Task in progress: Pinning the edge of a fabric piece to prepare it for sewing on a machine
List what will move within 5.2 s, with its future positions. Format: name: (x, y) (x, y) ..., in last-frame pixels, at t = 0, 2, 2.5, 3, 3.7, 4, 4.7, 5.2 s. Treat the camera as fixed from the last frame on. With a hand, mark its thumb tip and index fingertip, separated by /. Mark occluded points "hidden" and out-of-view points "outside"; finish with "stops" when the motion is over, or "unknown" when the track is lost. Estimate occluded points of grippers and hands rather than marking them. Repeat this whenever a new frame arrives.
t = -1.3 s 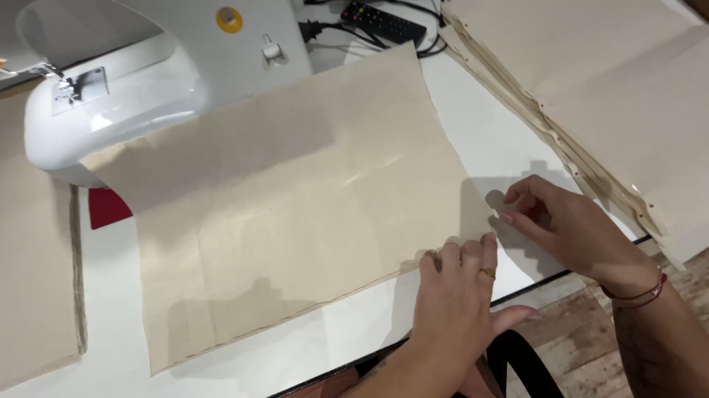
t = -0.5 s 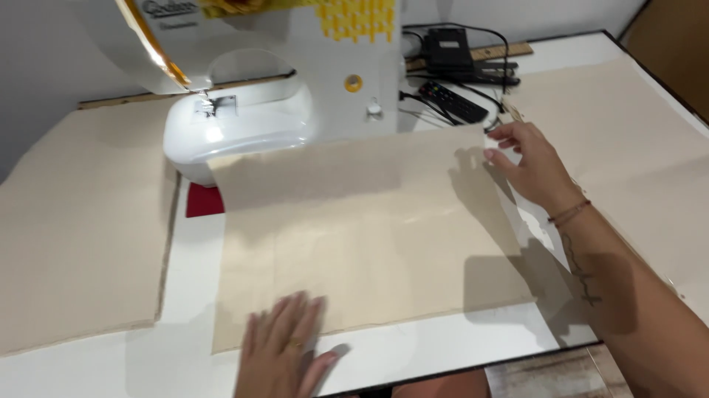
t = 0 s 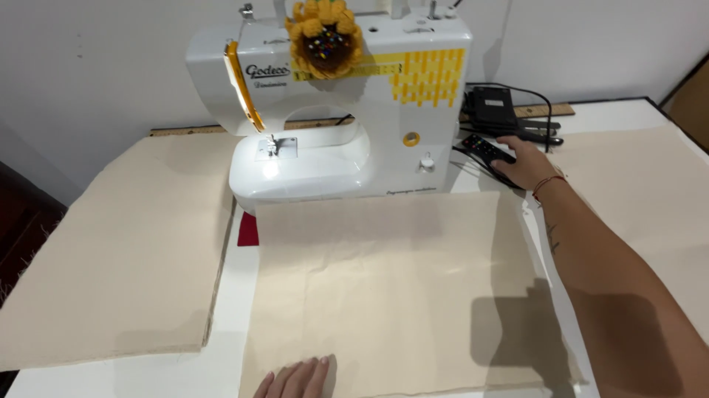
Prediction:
black remote control: (491, 156) (577, 184) (550, 187) (553, 196) (549, 206) (526, 205) (526, 205) hidden
right hand: (493, 161)/(498, 140) (577, 199)/(597, 175) (548, 211)/(553, 190) (543, 211)/(538, 187) (551, 212)/(535, 189) unknown

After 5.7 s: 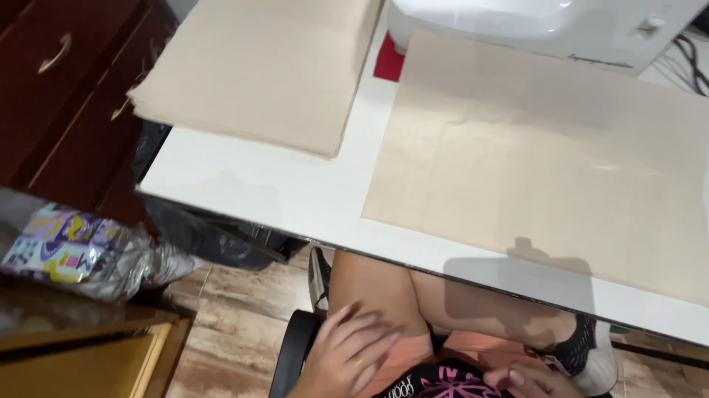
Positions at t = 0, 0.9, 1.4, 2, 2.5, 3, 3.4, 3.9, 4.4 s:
beige fabric piece: (554, 166) (532, 151) (532, 158) (532, 160) (536, 159) (530, 161) (534, 162) (556, 169) (548, 178)
left hand: (379, 349)/(393, 330) (389, 233)/(393, 219) (380, 207)/(377, 213) (371, 205)/(365, 211) (372, 204)/(364, 209) (375, 239)/(383, 205) (418, 271)/(406, 212) (423, 301)/(433, 222) (395, 253)/(425, 231)
right hand: (515, 369)/(487, 368) (413, 231)/(402, 215) (403, 222)/(402, 218) (401, 219)/(406, 224) (402, 214)/(412, 222) (406, 214)/(415, 219) (423, 226)/(441, 230) (448, 222)/(457, 229) outside

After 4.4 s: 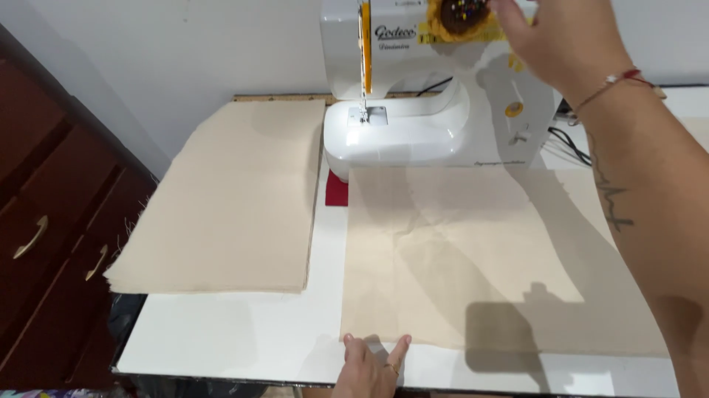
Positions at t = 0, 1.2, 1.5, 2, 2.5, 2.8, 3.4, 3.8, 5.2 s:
beige fabric piece: (498, 254) (498, 256) (496, 255) (499, 254) (485, 255) (483, 253) (489, 251) (487, 249) (478, 249)
sewing pin: hidden hidden hidden hidden hidden hidden (450, 277) hidden (385, 336)
left hand: (382, 372)/(406, 338) (385, 369)/(408, 339) (384, 367)/(408, 338) (385, 370)/(408, 338) outside/(408, 342) outside/(409, 339) outside/(411, 338) outside/(414, 337) (406, 397)/(372, 332)
right hand: (490, 2)/(548, 42) outside (486, 16)/(479, 14) (498, 9)/(495, 16) (474, 253)/(477, 261) (462, 250)/(462, 257) (464, 273)/(461, 278) (427, 348)/(419, 342) (432, 342)/(402, 332)

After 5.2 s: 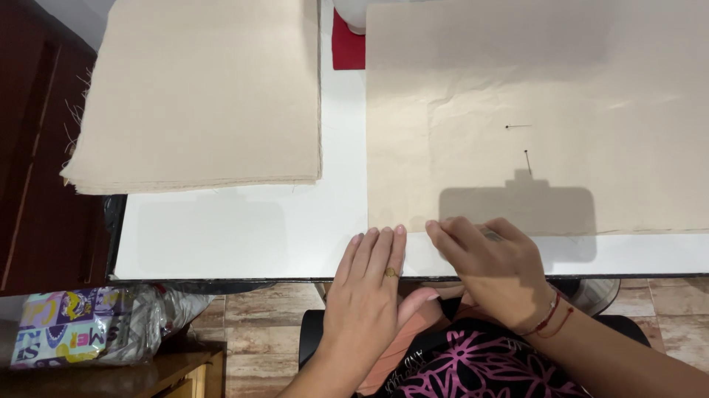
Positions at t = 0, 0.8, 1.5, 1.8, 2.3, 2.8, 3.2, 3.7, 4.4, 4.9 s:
left hand: (440, 292)/(400, 227) (442, 281)/(419, 232) (421, 279)/(394, 235) (405, 267)/(367, 275) (481, 285)/(465, 236) (494, 294)/(466, 237) (503, 308)/(473, 237) (509, 309)/(496, 236) (539, 308)/(514, 234) (560, 312)/(544, 232)
right hand: (471, 234)/(435, 225) (441, 218)/(453, 240) (442, 250)/(429, 233) (450, 254)/(433, 226) (476, 244)/(482, 236) (476, 238)/(492, 239) (491, 243)/(500, 237) (516, 239)/(517, 237) (529, 236)/(548, 241) (545, 237)/(572, 243)

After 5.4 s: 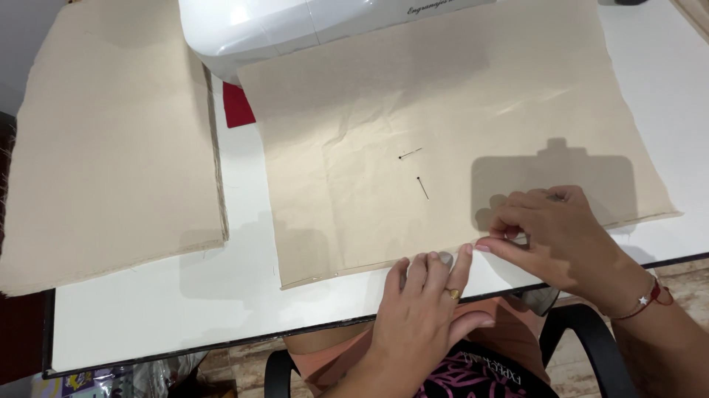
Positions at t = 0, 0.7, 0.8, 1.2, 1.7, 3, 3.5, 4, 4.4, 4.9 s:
dark-headed sewing pin: (423, 188) (423, 188) (423, 188) (423, 188) (424, 196) (488, 242) (480, 244) (475, 242) (473, 245) (472, 250)
left hand: (496, 320)/(466, 245) (515, 320)/(488, 240) (516, 320)/(489, 242) (516, 315)/(488, 240) (518, 311)/(488, 240) (504, 303)/(470, 247) (499, 308)/(472, 258) (506, 314)/(472, 283) (511, 325)/(472, 284) (477, 306)/(455, 271)
right hand: (482, 242)/(511, 244) (493, 223)/(497, 231) (464, 193)/(460, 197) (424, 184)/(432, 183) (427, 178)/(441, 189) (511, 241)/(500, 237) (490, 260)/(495, 240) (499, 226)/(492, 233) (491, 239)/(478, 238) (501, 254)/(492, 242)

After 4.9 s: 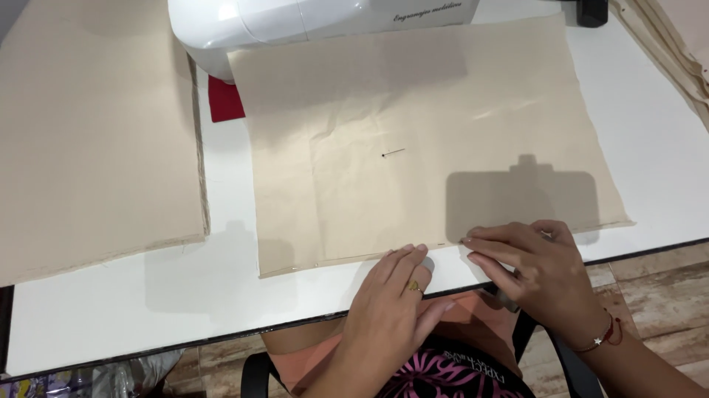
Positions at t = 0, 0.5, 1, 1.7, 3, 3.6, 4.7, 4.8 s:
beige fabric piece: (423, 144) (402, 159) (375, 168) (375, 167) (372, 168) (370, 166) (367, 172) (367, 173)
dark-headed sewing pin: (450, 243) (420, 259) stops
left hand: (454, 300)/(433, 267) (365, 268)/(328, 217) (459, 329)/(438, 267) (471, 304)/(451, 254) (515, 311)/(491, 243) (531, 305)/(504, 239) (566, 301)/(536, 232) (569, 301)/(540, 228)
right hand: (476, 252)/(467, 241) (458, 279)/(444, 256) (448, 266)/(455, 253) (472, 254)/(478, 252) (516, 245)/(516, 240) (532, 239)/(534, 234) (557, 236)/(560, 231) (560, 232)/(561, 231)

